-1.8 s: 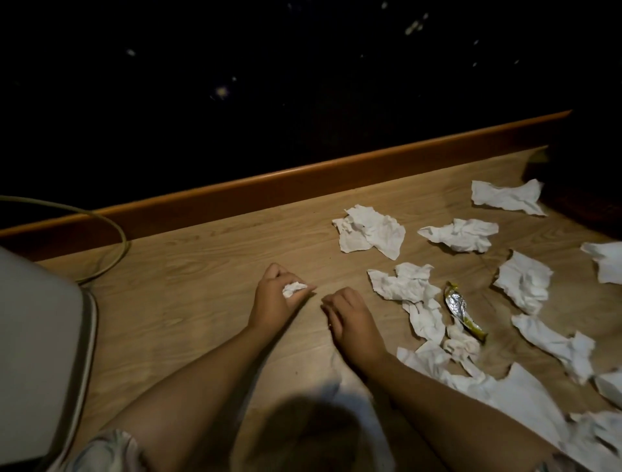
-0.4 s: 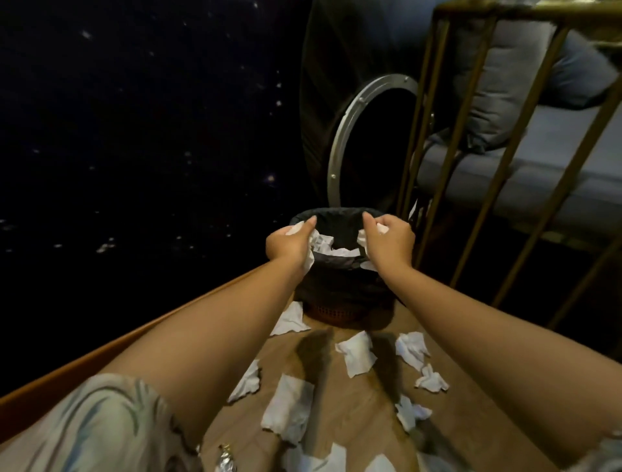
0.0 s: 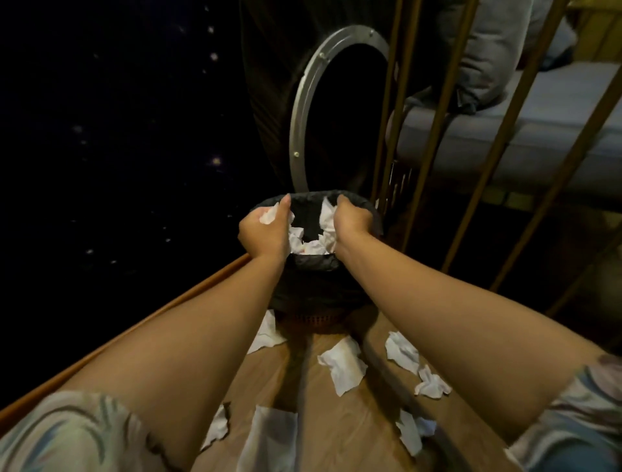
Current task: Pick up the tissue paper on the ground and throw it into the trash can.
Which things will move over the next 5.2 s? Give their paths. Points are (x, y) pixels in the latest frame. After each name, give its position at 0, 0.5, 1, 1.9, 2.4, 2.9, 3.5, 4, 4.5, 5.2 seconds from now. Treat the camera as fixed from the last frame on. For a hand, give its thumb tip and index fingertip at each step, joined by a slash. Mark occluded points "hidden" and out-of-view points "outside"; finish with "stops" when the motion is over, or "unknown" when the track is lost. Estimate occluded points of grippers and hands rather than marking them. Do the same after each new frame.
bunch of white tissues: (274, 214) (286, 241) hidden hidden hidden hidden hidden hidden hidden hidden
bunch of white tissues: (328, 219) (303, 242) hidden hidden hidden hidden hidden hidden hidden hidden
crumpled white tissue: outside outside outside outside outside outside outside outside outside (219, 287)
creased white tissue: outside outside outside outside outside outside outside outside outside (274, 301)
left hand: (287, 194)/(287, 215) (266, 198)/(264, 206) (165, 367)/(174, 362) outside outside outside outside outside outside (232, 271)/(223, 264)
right hand: (340, 196)/(342, 208) (311, 221)/(312, 207) (190, 377)/(196, 345) outside outside outside outside outside outside (282, 286)/(272, 271)

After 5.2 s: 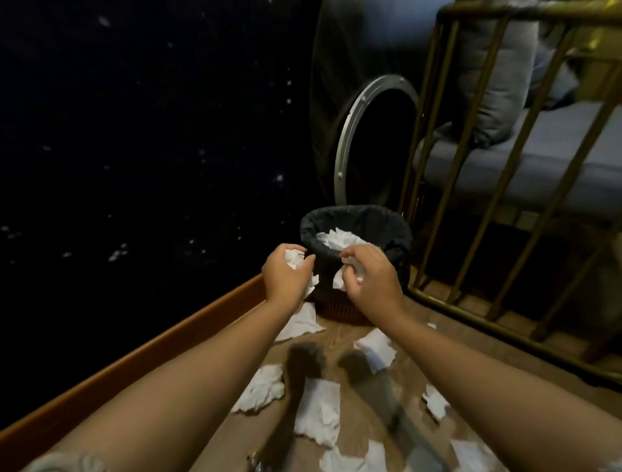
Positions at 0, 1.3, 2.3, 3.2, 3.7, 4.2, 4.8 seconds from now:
narrow bent white tissue: (354, 459) (354, 459) (354, 459) (354, 459) (354, 459) (354, 459) (367, 468)
left hand: (311, 254)/(304, 250) (331, 305)/(333, 303) outside outside outside outside (368, 471)/outside
right hand: (349, 266)/(342, 255) (357, 286)/(356, 283) outside outside outside outside/(436, 455) outside

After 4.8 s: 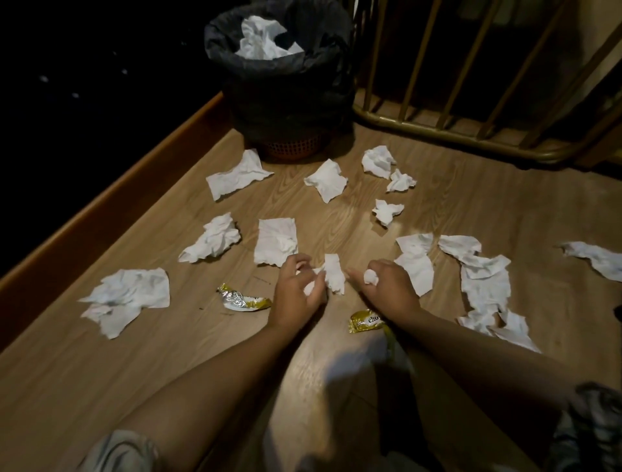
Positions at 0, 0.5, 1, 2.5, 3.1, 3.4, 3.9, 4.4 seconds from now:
narrow bent white tissue: (325, 275) (316, 299) (307, 265) (245, 12) hidden hidden hidden hidden
yellow candy wrapper: (366, 321) (366, 321) (361, 284) hidden hidden hidden hidden hidden
folded white tissue: (370, 277) (378, 291) (364, 284) hidden hidden hidden hidden hidden
left hand: (322, 275)/(320, 281) (347, 302)/(325, 304) (324, 255)/(319, 261) outside (214, 39)/(212, 27) (181, 141)/(181, 131) (135, 299)/(121, 281) (118, 296)/(117, 278)
right hand: (351, 270)/(373, 286) (355, 287)/(363, 274) (354, 283)/(358, 278) outside (239, 17)/outside (205, 124)/(200, 95) (157, 278)/(155, 263) (141, 317)/(129, 293)

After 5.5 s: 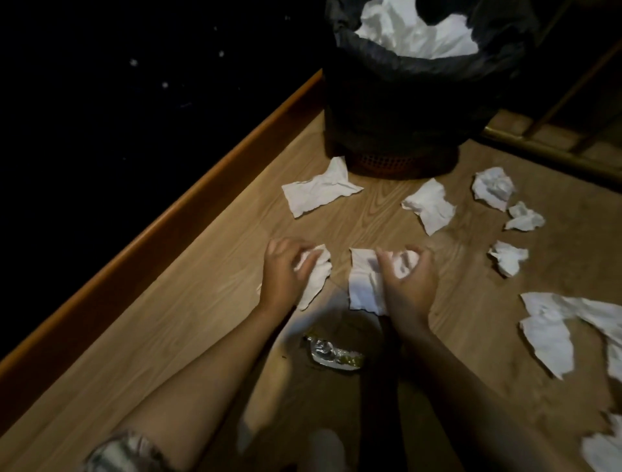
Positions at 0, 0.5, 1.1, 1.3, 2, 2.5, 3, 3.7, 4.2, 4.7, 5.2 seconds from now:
crumpled white tissue: (314, 272) (292, 265) (317, 322) (326, 343) (401, 49) (404, 33) hidden hidden hidden hidden hidden
rectangular white tissue: (377, 277) (367, 289) (387, 326) (391, 323) (466, 77) hidden hidden hidden hidden hidden hidden
silver and yellow foil wrapper: (334, 354) (334, 354) (344, 360) (341, 336) hidden hidden hidden hidden hidden hidden hidden
flat white tissue: (547, 333) (547, 333) (547, 333) (547, 333) (547, 333) (547, 333) (547, 333) (547, 333) (529, 348) hidden hidden
flat white tissue: (615, 360) (615, 360) (615, 360) (615, 360) (615, 360) (615, 360) (615, 360) (615, 360) (615, 360) (620, 388) (588, 402)
large crumpled white tissue: (604, 449) (604, 449) (604, 449) (604, 449) (604, 449) (604, 449) (604, 449) (604, 449) (604, 449) outside outside
left hand: (320, 250)/(318, 248) (301, 267)/(298, 244) (350, 369)/(347, 330) (337, 341)/(346, 328) (440, 22)/outside (423, 38)/(410, 8) outside outside (575, 387)/(577, 364) outside outside
right hand: (378, 249)/(404, 246) (369, 292)/(364, 277) (380, 310)/(376, 305) (386, 310)/(384, 295) (486, 38)/(479, 1) outside outside outside (620, 471)/outside outside outside

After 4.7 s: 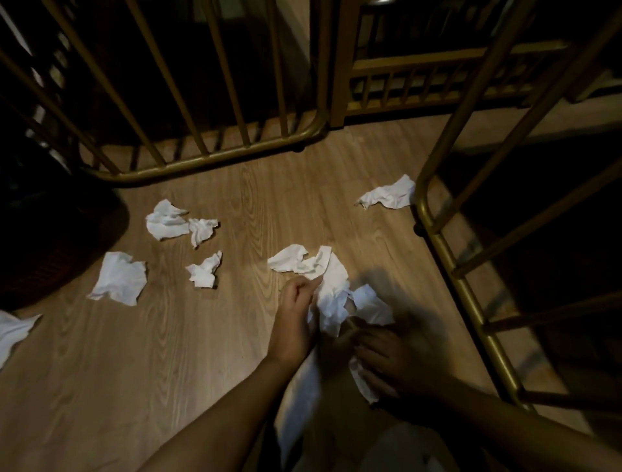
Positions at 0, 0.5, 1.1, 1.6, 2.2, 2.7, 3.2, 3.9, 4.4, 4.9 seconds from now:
twisted white tissue: (299, 260) (299, 260) (299, 260) (307, 278) (357, 251) hidden hidden hidden hidden hidden
flat white tissue: (332, 295) (328, 319) (284, 309) (295, 297) (307, 284) hidden hidden hidden hidden hidden
large crumpled white tissue: (368, 316) (358, 305) (361, 304) hidden hidden hidden hidden hidden hidden hidden
small crumpled white tissue: (204, 271) (204, 271) (204, 271) (204, 271) (204, 271) (229, 275) (223, 280) outside outside outside
elongated crumpled white tissue: (388, 194) (388, 194) (388, 194) (388, 194) (388, 194) (390, 193) (333, 221) (94, 214) outside outside
left hand: (322, 302)/(320, 275) (335, 319)/(334, 300) (295, 296)/(286, 282) (296, 281)/(298, 256) (320, 270)/(328, 264) (231, 275)/(224, 246) (228, 266)/(229, 264) outside outside outside
right hand: (356, 362)/(351, 347) (352, 310)/(350, 299) (352, 302)/(353, 296) (310, 291)/(303, 270) (362, 228)/(367, 241) (368, 206)/(379, 184) (315, 226)/(325, 215) (74, 216)/(78, 203) outside outside

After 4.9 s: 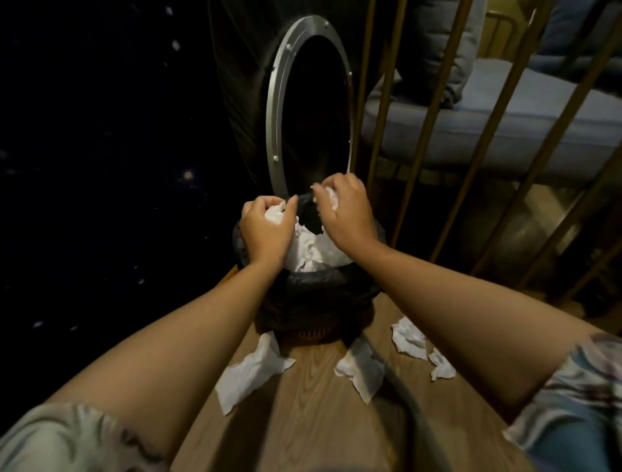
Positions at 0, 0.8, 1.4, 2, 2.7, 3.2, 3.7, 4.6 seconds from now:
long flat white tissue: (252, 373) (252, 373) (252, 373) (253, 364) (342, 390) hidden hidden hidden
creased white tissue: (361, 369) (361, 369) (361, 369) (356, 366) (426, 355) hidden hidden hidden
balled white tissue: (409, 338) (409, 338) (409, 338) (409, 338) (409, 338) (410, 338) (400, 371) (272, 193)
small crumpled white tissue: (441, 365) (441, 365) (441, 365) (441, 365) (441, 373) (440, 379) (440, 360) (339, 190)
left hand: (294, 197)/(282, 205) (269, 227)/(264, 186) (242, 294)/(244, 294) (284, 372)/(263, 351) (328, 379)/(340, 370) (403, 336)/(407, 324) (407, 356)/(410, 353) (286, 176)/(278, 181)
right hand: (318, 185)/(321, 191) (345, 225)/(339, 202) (310, 334)/(309, 333) (356, 368)/(363, 339) (416, 348)/(420, 336) (433, 381)/(436, 379) (430, 351)/(433, 353) (328, 175)/(326, 191)

